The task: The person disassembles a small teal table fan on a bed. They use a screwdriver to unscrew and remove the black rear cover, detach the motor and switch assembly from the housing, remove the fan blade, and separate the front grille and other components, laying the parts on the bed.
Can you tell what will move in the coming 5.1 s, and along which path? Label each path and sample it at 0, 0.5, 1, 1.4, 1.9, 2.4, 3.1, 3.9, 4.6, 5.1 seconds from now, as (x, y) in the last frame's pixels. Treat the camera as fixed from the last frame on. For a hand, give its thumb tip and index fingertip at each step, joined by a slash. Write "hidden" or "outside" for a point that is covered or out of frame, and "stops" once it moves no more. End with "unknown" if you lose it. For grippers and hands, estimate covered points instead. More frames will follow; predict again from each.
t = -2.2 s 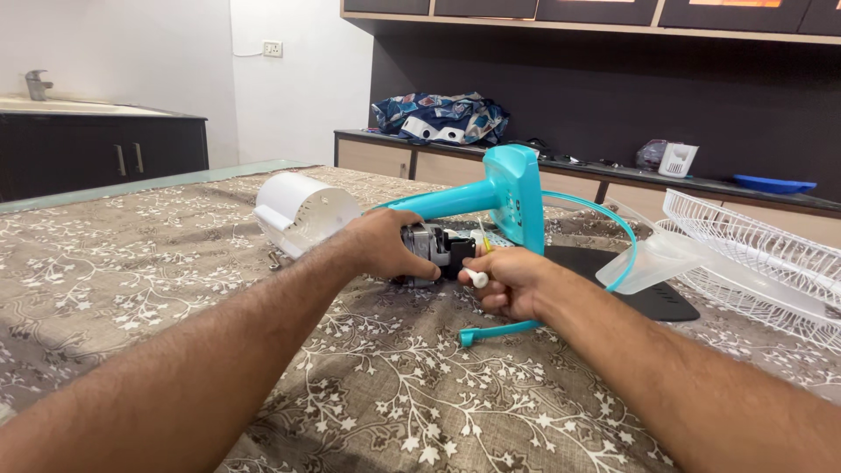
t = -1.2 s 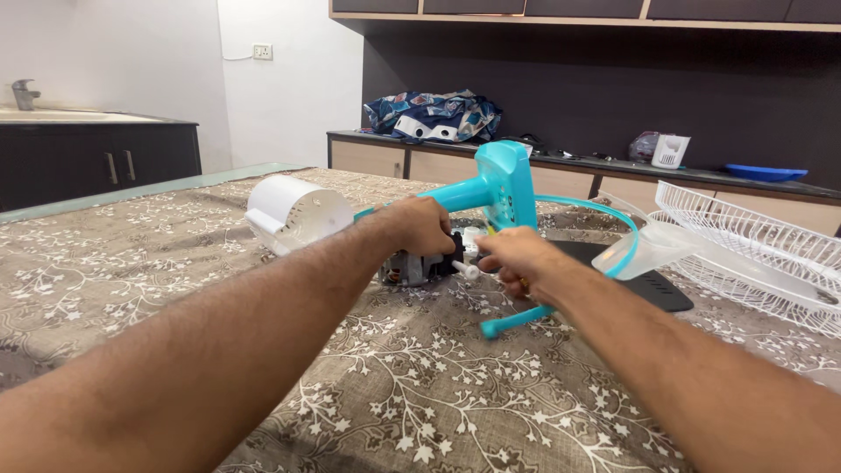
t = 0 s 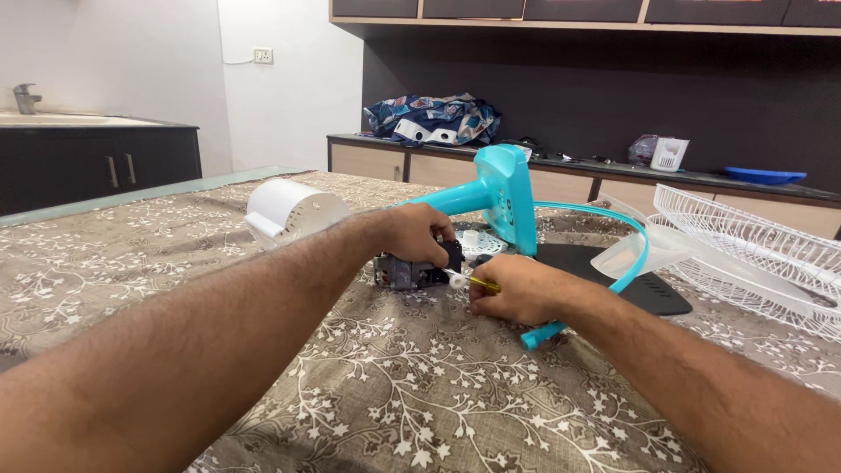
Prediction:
small yellow screwdriver: (478, 282) (485, 234) (483, 237) (484, 237) (485, 237) (485, 238) (485, 245) stops
right hand: (475, 312)/(481, 305) (462, 252)/(465, 254) (461, 251)/(463, 254) (462, 251)/(463, 253) (463, 253)/(464, 255) (466, 251)/(467, 255) (505, 216)/(493, 223) (496, 258)/(500, 262) (496, 255)/(498, 264) (492, 247)/(505, 258)

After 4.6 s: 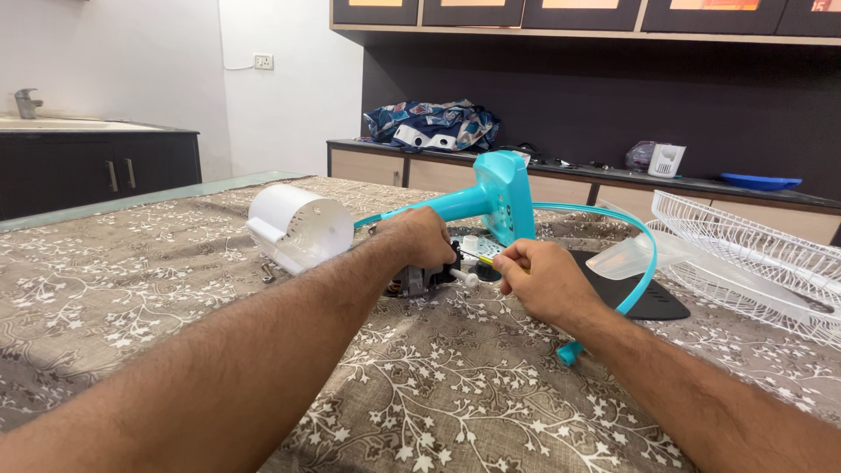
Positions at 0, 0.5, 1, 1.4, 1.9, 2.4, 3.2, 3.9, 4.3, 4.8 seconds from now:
grey fan motor with black gearbox: (418, 273) (417, 275) (417, 275) (420, 275) (419, 275) (421, 276) (417, 273) (412, 271) (405, 262) (402, 261)
small yellow screwdriver: (485, 259) (483, 256) (491, 258) (487, 255) (485, 258) (482, 258) (476, 256) (487, 263) (492, 267) (465, 279)
teal plastic grille ring: (653, 246) (642, 241) (632, 239) stops
left hand: (449, 263)/(444, 253) (447, 262)/(445, 251) (448, 262)/(444, 249) (449, 261)/(446, 250) (448, 261)/(446, 248) (449, 262)/(446, 254) (436, 244)/(437, 248) (444, 252)/(435, 245) (432, 241)/(424, 237) (427, 236)/(420, 236)
right hand: (497, 260)/(499, 270) (493, 253)/(506, 263) (489, 261)/(503, 257) (493, 257)/(504, 268) (489, 262)/(504, 271) (485, 254)/(489, 273) (476, 259)/(485, 268) (509, 256)/(516, 268) (489, 284)/(493, 283) (458, 296)/(470, 291)

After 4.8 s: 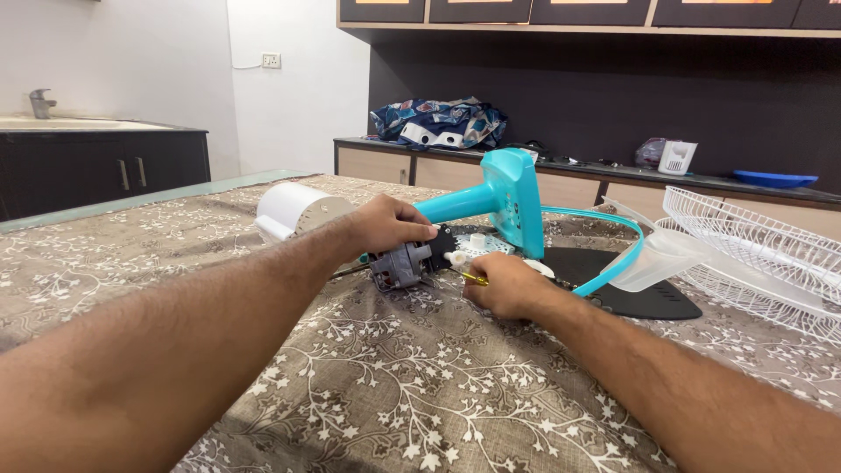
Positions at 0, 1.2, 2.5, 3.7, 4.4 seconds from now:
small yellow screwdriver: (472, 277) (464, 244) (463, 255) (471, 273) (471, 277)
right hand: (465, 294)/(476, 289) (445, 259)/(445, 258) (442, 258)/(456, 271) (483, 280)/(481, 281) (483, 283)/(481, 288)

